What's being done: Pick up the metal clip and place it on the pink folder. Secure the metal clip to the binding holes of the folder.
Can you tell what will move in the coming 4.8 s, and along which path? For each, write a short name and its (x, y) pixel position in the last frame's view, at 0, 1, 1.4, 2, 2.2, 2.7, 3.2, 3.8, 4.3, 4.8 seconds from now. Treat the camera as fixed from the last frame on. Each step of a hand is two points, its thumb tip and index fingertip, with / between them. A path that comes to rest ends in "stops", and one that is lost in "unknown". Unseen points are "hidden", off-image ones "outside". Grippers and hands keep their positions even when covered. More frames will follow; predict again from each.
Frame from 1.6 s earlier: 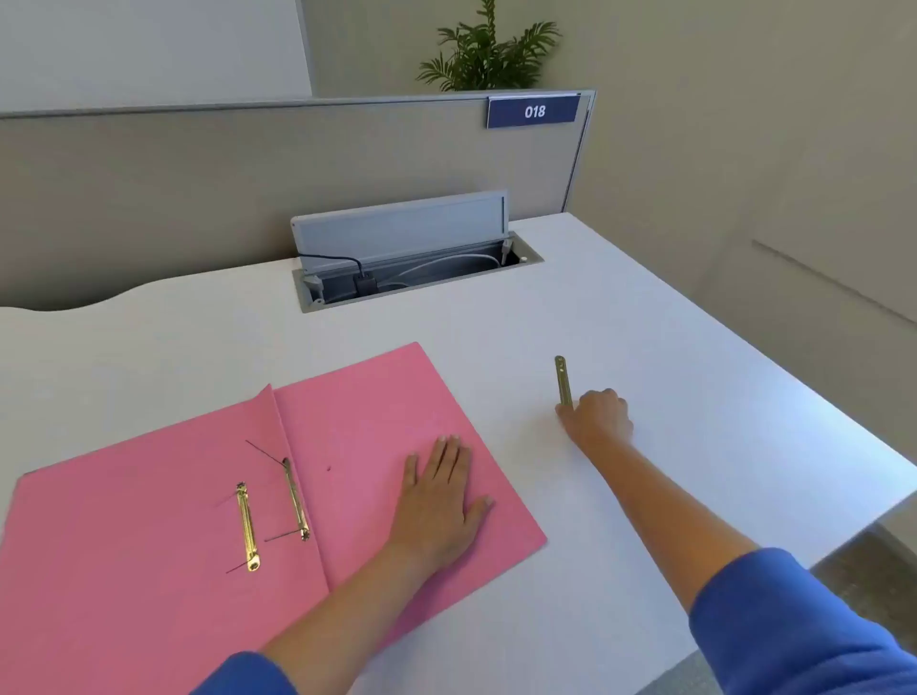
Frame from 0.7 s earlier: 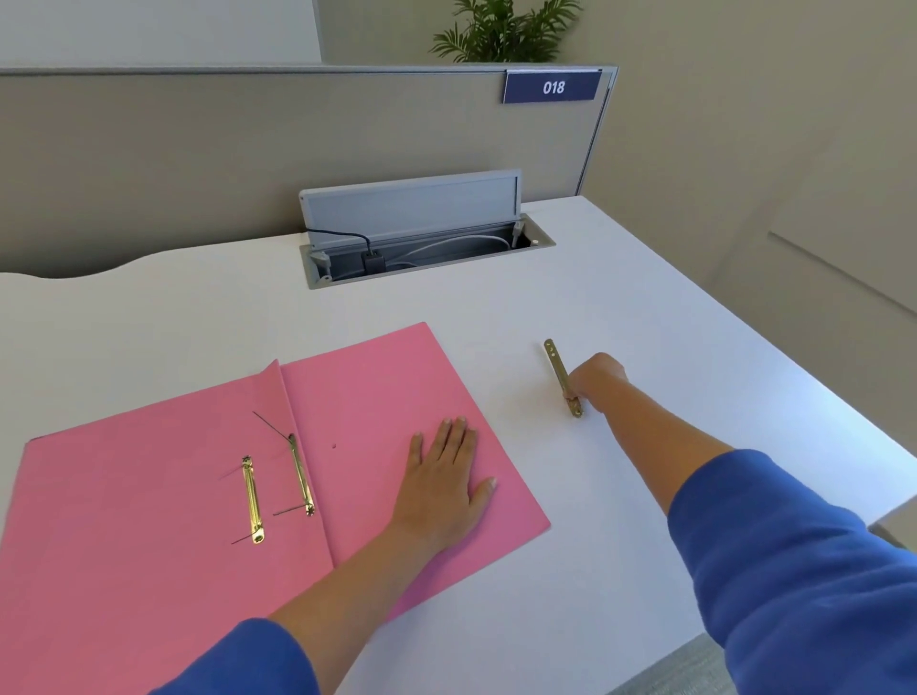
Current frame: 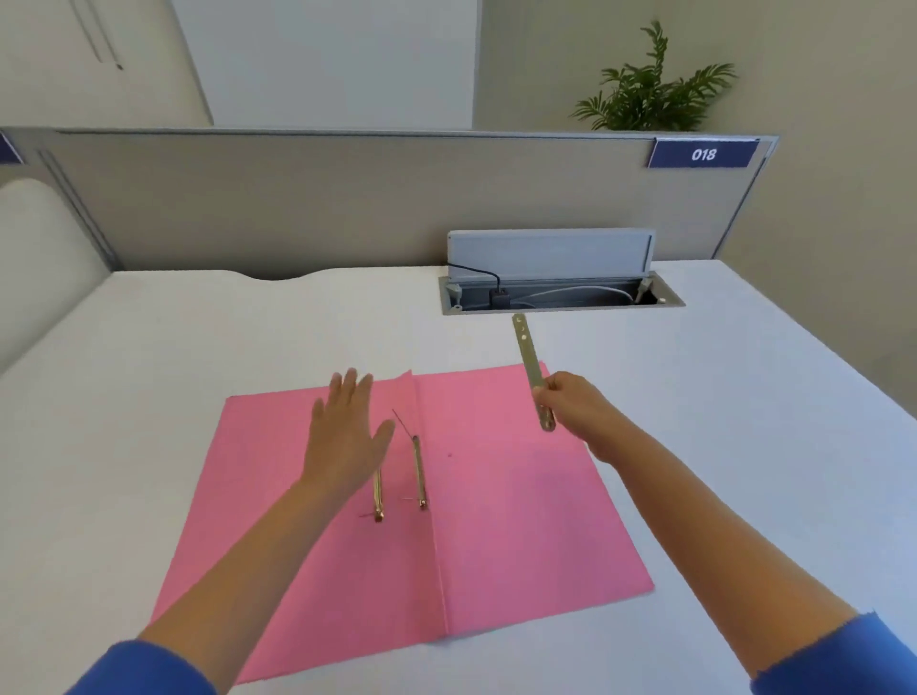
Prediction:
flat gold metal clip bar: (533, 371) (460, 454) (439, 474) (441, 485) (440, 486) (435, 484) (430, 482) stops
left hand: (389, 413)/(365, 371) (409, 471)/(403, 445) (421, 463)/(438, 457) (415, 471)/(422, 455) (429, 469)/(431, 456) (425, 471)/(425, 453) (419, 470)/(426, 452) stops
right hand: (537, 391)/(536, 403) (467, 472)/(473, 479) (441, 494)/(450, 497) (443, 504)/(447, 507) (439, 505)/(445, 507) (453, 515)/(430, 514) (427, 545)/(420, 544) (438, 522)/(427, 527) stops

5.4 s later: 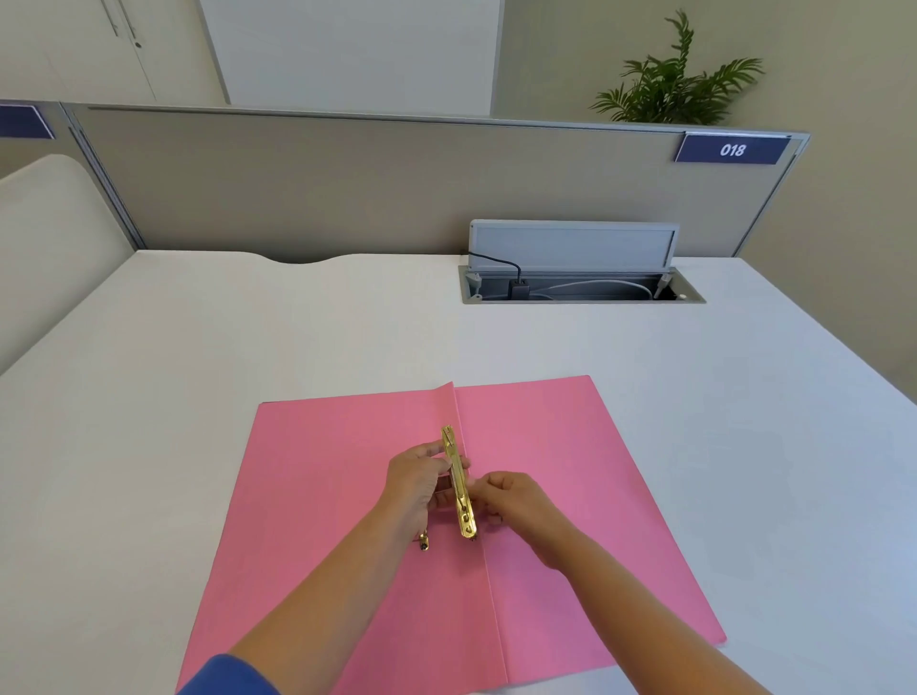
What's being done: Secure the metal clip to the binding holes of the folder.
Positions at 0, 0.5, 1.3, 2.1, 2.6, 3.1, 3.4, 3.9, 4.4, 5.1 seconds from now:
left hand: (451, 469)/(458, 447) (446, 481)/(445, 457) (460, 487)/(473, 471) (474, 505)/(475, 458) (467, 509)/(467, 453) (469, 511)/(468, 455) (468, 510)/(468, 454) (471, 510)/(468, 454) (468, 512)/(467, 454) (466, 497)/(470, 458)
right hand: (463, 482)/(463, 505) (463, 505)/(469, 513) (471, 482)/(477, 491) (475, 490)/(484, 489) (458, 483)/(482, 500) (489, 509)/(474, 508) (491, 519)/(473, 514) (486, 521)/(474, 526) (498, 537)/(477, 530) (470, 435)/(461, 428)

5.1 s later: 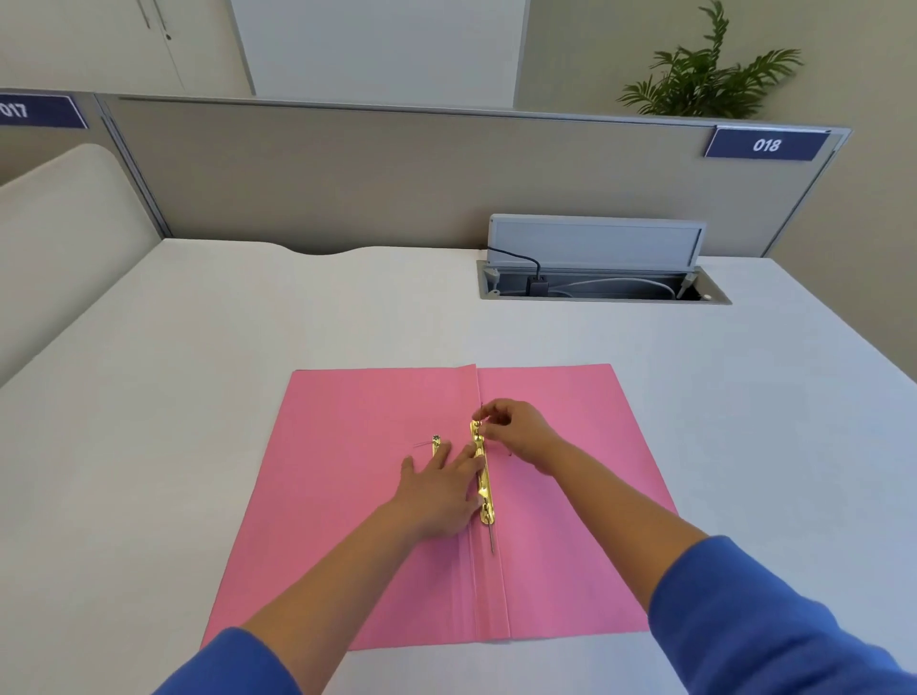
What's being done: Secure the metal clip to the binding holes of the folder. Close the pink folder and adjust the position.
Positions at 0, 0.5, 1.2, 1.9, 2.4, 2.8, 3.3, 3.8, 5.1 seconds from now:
pink folder: (467, 496) (467, 496) (467, 496) (467, 496) (467, 496) (467, 496) (467, 496) (462, 473) (571, 469)
left hand: (478, 493)/(483, 454) (478, 491)/(478, 457) (477, 494)/(481, 458) (474, 492)/(482, 455) (472, 492)/(483, 456) (446, 475)/(475, 448) (304, 440)/(272, 433) (288, 434)/(261, 444) (474, 470)/(471, 475)
right hand: (484, 431)/(475, 424) (482, 418)/(480, 416) (481, 421)/(481, 419) (477, 415)/(476, 421) (486, 422)/(500, 417) (498, 510)/(511, 459) (491, 531)/(509, 449) (488, 522)/(509, 442) (650, 454)/(638, 472)

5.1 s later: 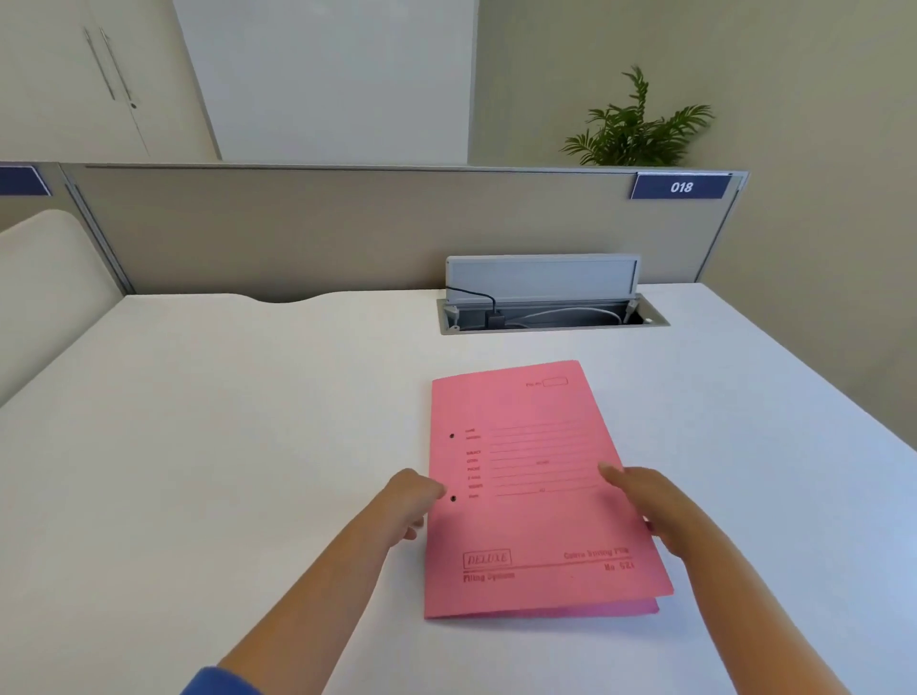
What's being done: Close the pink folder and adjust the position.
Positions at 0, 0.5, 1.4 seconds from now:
pink folder: (526, 484) (523, 489) (455, 381)
left hand: (439, 496)/(437, 501) (419, 505)/(428, 503) (363, 410)/(368, 404)
right hand: (599, 465)/(592, 484) (627, 518)/(608, 524) (548, 398)/(542, 398)

